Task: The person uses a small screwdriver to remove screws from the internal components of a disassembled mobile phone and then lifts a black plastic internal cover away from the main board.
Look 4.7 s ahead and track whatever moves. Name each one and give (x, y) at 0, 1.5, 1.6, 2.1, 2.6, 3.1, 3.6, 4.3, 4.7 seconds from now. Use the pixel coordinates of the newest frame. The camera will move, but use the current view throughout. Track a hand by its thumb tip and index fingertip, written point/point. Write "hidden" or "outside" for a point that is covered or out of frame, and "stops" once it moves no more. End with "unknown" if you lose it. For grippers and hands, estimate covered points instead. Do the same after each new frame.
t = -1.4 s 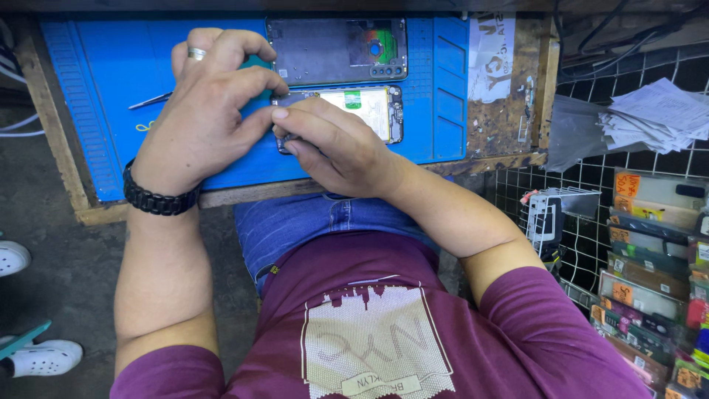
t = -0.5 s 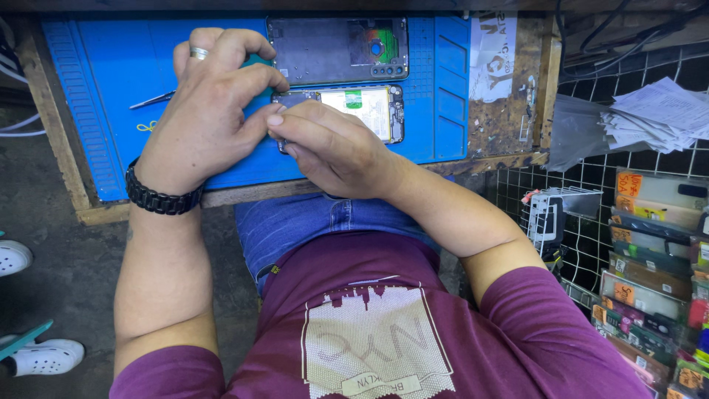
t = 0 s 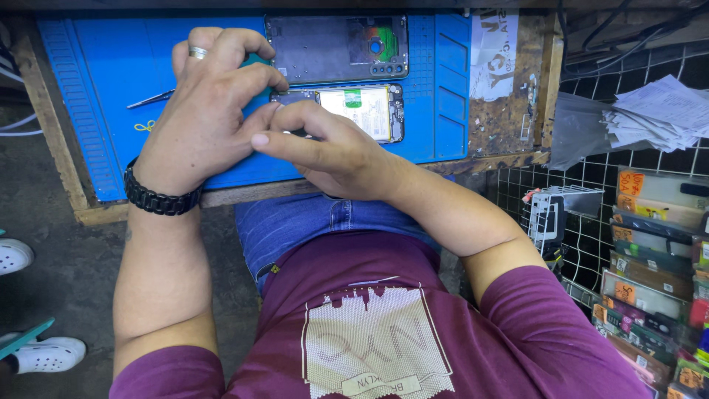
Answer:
left hand: (281, 113)/(273, 95) (279, 150)/(285, 135) (281, 152)/(285, 138) (281, 140)/(274, 140) (274, 145)/(269, 139) (273, 142)/(268, 137) (277, 141)/(271, 137) (274, 138)/(270, 129) (272, 135)/(266, 132)
right hand: (287, 152)/(253, 144) (319, 95)/(355, 30) (319, 92)/(352, 27) (319, 90)/(351, 20) (319, 86)/(349, 17) (317, 89)/(342, 16) (320, 88)/(347, 25) (321, 88)/(344, 16) (317, 87)/(343, 25)

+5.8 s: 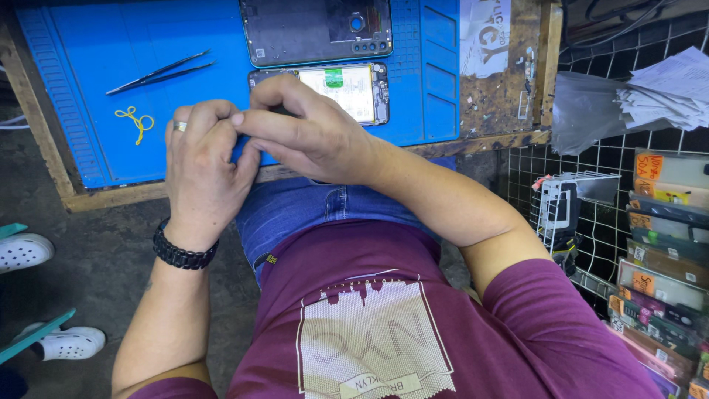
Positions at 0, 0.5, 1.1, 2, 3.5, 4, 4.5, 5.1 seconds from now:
small gray precision screwdriver: hidden hidden hidden (292, 110) hidden hidden outside (340, 104)
left hand: (254, 140)/(240, 133) (259, 141)/(243, 131) (256, 136)/(246, 132) (264, 140)/(253, 124) (269, 143)/(254, 125) stops
right hand: (257, 144)/(236, 119) (260, 145)/(234, 118) (265, 127)/(237, 96) (291, 122)/(288, 85) unknown

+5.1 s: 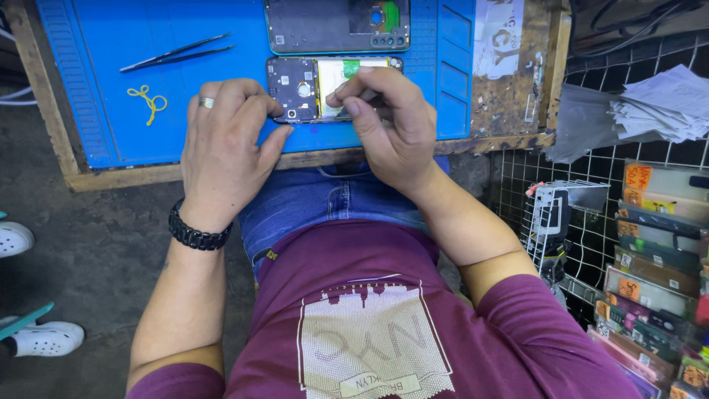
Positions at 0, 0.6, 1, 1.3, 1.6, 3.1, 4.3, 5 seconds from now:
small gray precision screwdriver: (363, 100) (333, 107) (303, 116) (289, 120) hidden (318, 103) (326, 116) (337, 125)
left hand: (288, 133)/(274, 112) (290, 134)/(277, 113) (288, 135)/(277, 114) (287, 132)/(278, 112) (287, 130)/(275, 112) (288, 134)/(275, 114) (288, 136)/(275, 117) (341, 230)/(339, 214)
right hand: (351, 102)/(363, 71) (325, 111)/(339, 84) (306, 118)/(308, 93) (300, 129)/(290, 100) (302, 130)/(277, 109) (317, 113)/(322, 73) (319, 119)/(316, 88) (321, 124)/(331, 98)

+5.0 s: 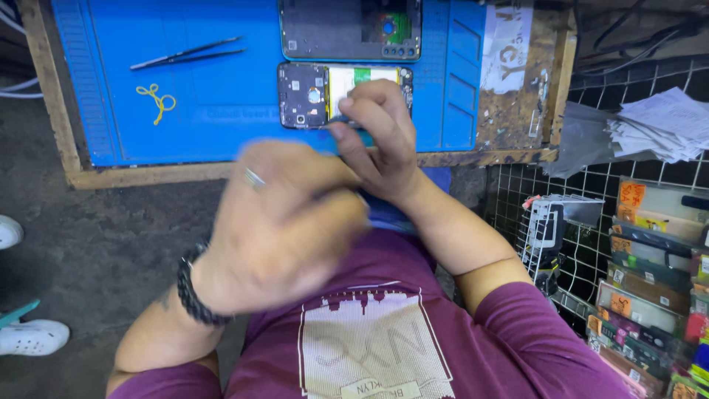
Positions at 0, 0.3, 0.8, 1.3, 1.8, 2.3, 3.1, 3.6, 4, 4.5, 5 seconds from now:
small gray precision screwdriver: (349, 125) (345, 127) (353, 119) (361, 111) (369, 103) (358, 89) (335, 94) stops
left hand: (353, 227)/(353, 211) outside/(504, 391) outside (344, 278)/(368, 267) (285, 114)/(280, 93) (298, 123)/(288, 95) (308, 136)/(301, 86) stops
right hand: (332, 124)/(345, 99) (332, 125)/(341, 103) (329, 139)/(334, 119) (326, 138)/(334, 107) (359, 110)/(383, 71) (353, 98)/(372, 56) (331, 96)/(336, 65) (329, 105)/(338, 72) (328, 102)/(337, 71) (332, 98)/(333, 71) (325, 103)/(336, 73)

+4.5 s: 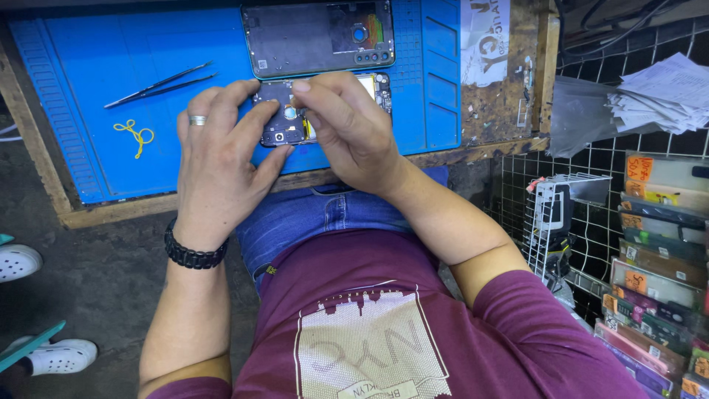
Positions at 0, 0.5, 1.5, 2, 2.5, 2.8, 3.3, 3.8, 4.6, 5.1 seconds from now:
right hand: (304, 114)/(298, 90) (298, 120)/(300, 91) (303, 116)/(294, 90) (294, 126)/(291, 100) (299, 120)/(290, 98) (299, 118)/(291, 96) (295, 120)/(288, 97) (295, 119)/(288, 95) (296, 122)/(287, 100) (297, 125)/(285, 103)

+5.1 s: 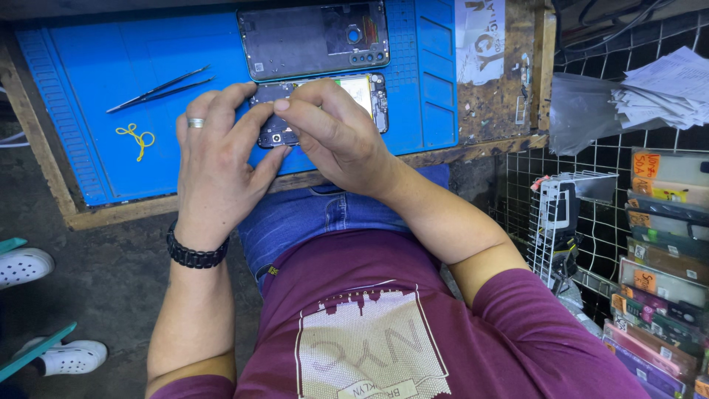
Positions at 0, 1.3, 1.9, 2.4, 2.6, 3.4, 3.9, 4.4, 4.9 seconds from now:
small gray precision screwdriver: hidden hidden hidden hidden (309, 104) (334, 80) (339, 65) (342, 56) (363, 62)
left hand: (285, 152)/(272, 105) (284, 151)/(271, 104) (287, 150)/(272, 104) (286, 151)/(271, 106) (285, 152)/(270, 106) (288, 151)/(271, 104) (284, 144)/(266, 100) (301, 77)/(293, 66) (277, 72)/(276, 70)
right hand: (294, 128)/(279, 106) (291, 119)/(281, 95) (295, 118)/(285, 96) (293, 118)/(282, 96) (295, 111)/(295, 77) (331, 93)/(342, 48) (335, 76)/(350, 32) (333, 69)/(354, 30) (348, 74)/(385, 35)

